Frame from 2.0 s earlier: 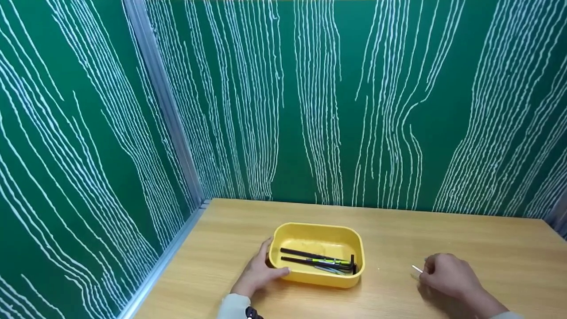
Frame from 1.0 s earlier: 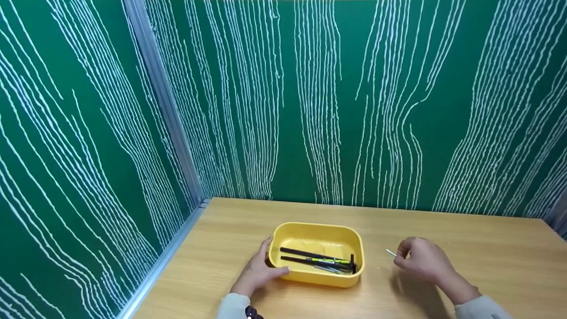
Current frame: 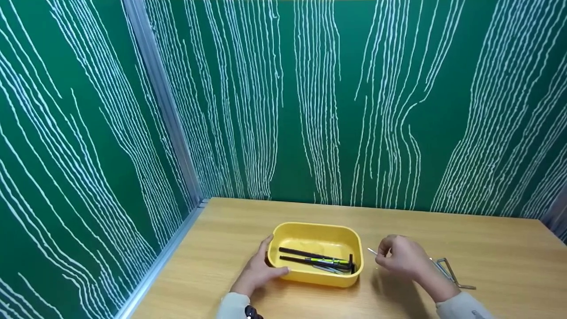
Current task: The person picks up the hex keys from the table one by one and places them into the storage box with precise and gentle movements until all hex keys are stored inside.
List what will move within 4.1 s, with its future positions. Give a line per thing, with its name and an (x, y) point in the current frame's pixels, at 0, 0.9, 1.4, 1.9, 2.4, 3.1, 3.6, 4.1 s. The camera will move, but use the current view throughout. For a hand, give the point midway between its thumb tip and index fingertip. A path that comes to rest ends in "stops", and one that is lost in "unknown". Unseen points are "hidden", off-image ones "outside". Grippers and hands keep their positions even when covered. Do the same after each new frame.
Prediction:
small silver hex key: (374, 253) (346, 253) (335, 253) (329, 255) (326, 258) stops
right hand: (393, 256) (363, 255) (353, 255) (347, 257) (342, 258) stops

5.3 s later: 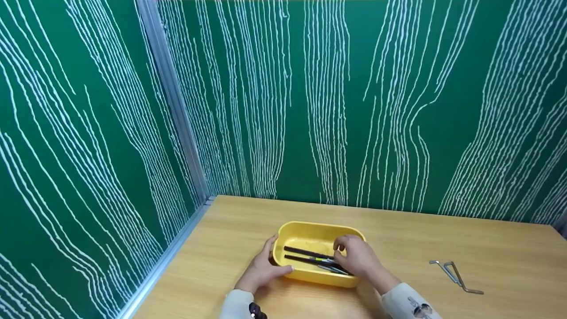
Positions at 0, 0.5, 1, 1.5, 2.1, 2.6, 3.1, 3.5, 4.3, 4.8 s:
silver hex key: (444, 269) (444, 269) hidden hidden hidden (432, 262) (432, 262) (431, 263) (414, 250) (391, 242)
right hand: (346, 250) (366, 238) (397, 236) (429, 244) (444, 259) (446, 263) (444, 262) (438, 252) (425, 240) (404, 232)

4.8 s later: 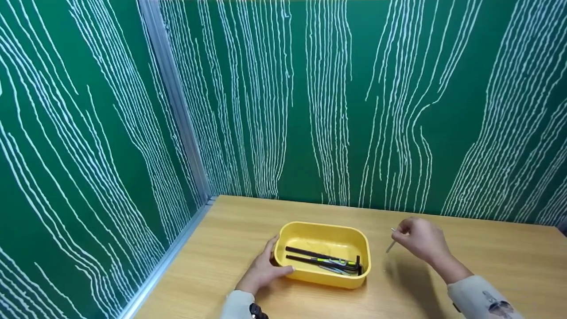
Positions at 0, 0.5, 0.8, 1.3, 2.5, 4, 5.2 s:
silver hex key: (393, 243) (370, 244) (362, 247) (350, 253) (344, 260) (341, 268) (342, 267)
right hand: (407, 233) (385, 232) (377, 236) (365, 242) (357, 247) (356, 255) (367, 239)

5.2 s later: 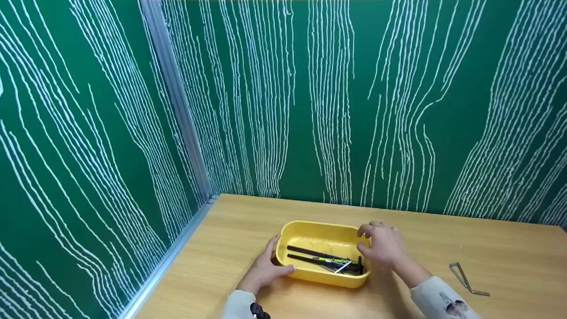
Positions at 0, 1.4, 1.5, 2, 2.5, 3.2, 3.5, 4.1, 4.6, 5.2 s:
silver hex key: (455, 273) hidden hidden hidden hidden hidden (448, 266) (446, 266) (433, 253) (418, 243)
right hand: (369, 239) (424, 238) (427, 239) (445, 248) (458, 264) (461, 270) (461, 271) (459, 272) (445, 262) (431, 247)

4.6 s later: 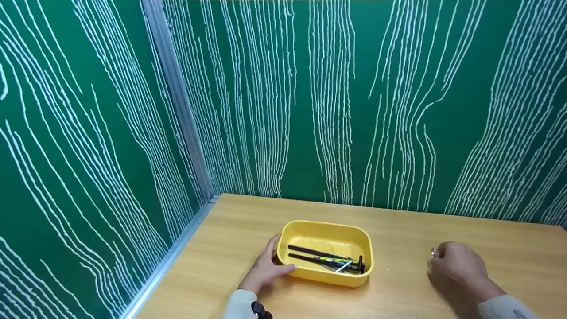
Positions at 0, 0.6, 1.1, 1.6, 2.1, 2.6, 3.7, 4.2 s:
silver hex key: (433, 253) (418, 242) (403, 233) (384, 233) (367, 233) (355, 236) (335, 247) (335, 256)
right hand: (446, 261) (431, 247) (415, 238) (397, 238) (380, 237) (367, 239) (349, 252) (348, 257)

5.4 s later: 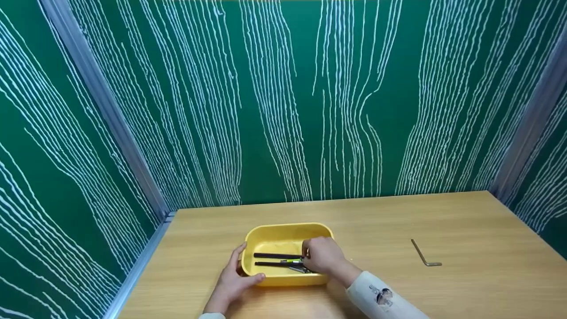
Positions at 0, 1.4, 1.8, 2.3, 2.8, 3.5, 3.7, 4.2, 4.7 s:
silver hex key: (303, 258) (303, 246) stops
dark steel hex key: (422, 256) (422, 256) (422, 256) hidden hidden (413, 241) (413, 241) (412, 241) (413, 235)
right hand: (316, 255) (332, 233) (362, 226) (389, 225) (413, 235) (428, 250) (430, 252) (431, 252) (426, 243)

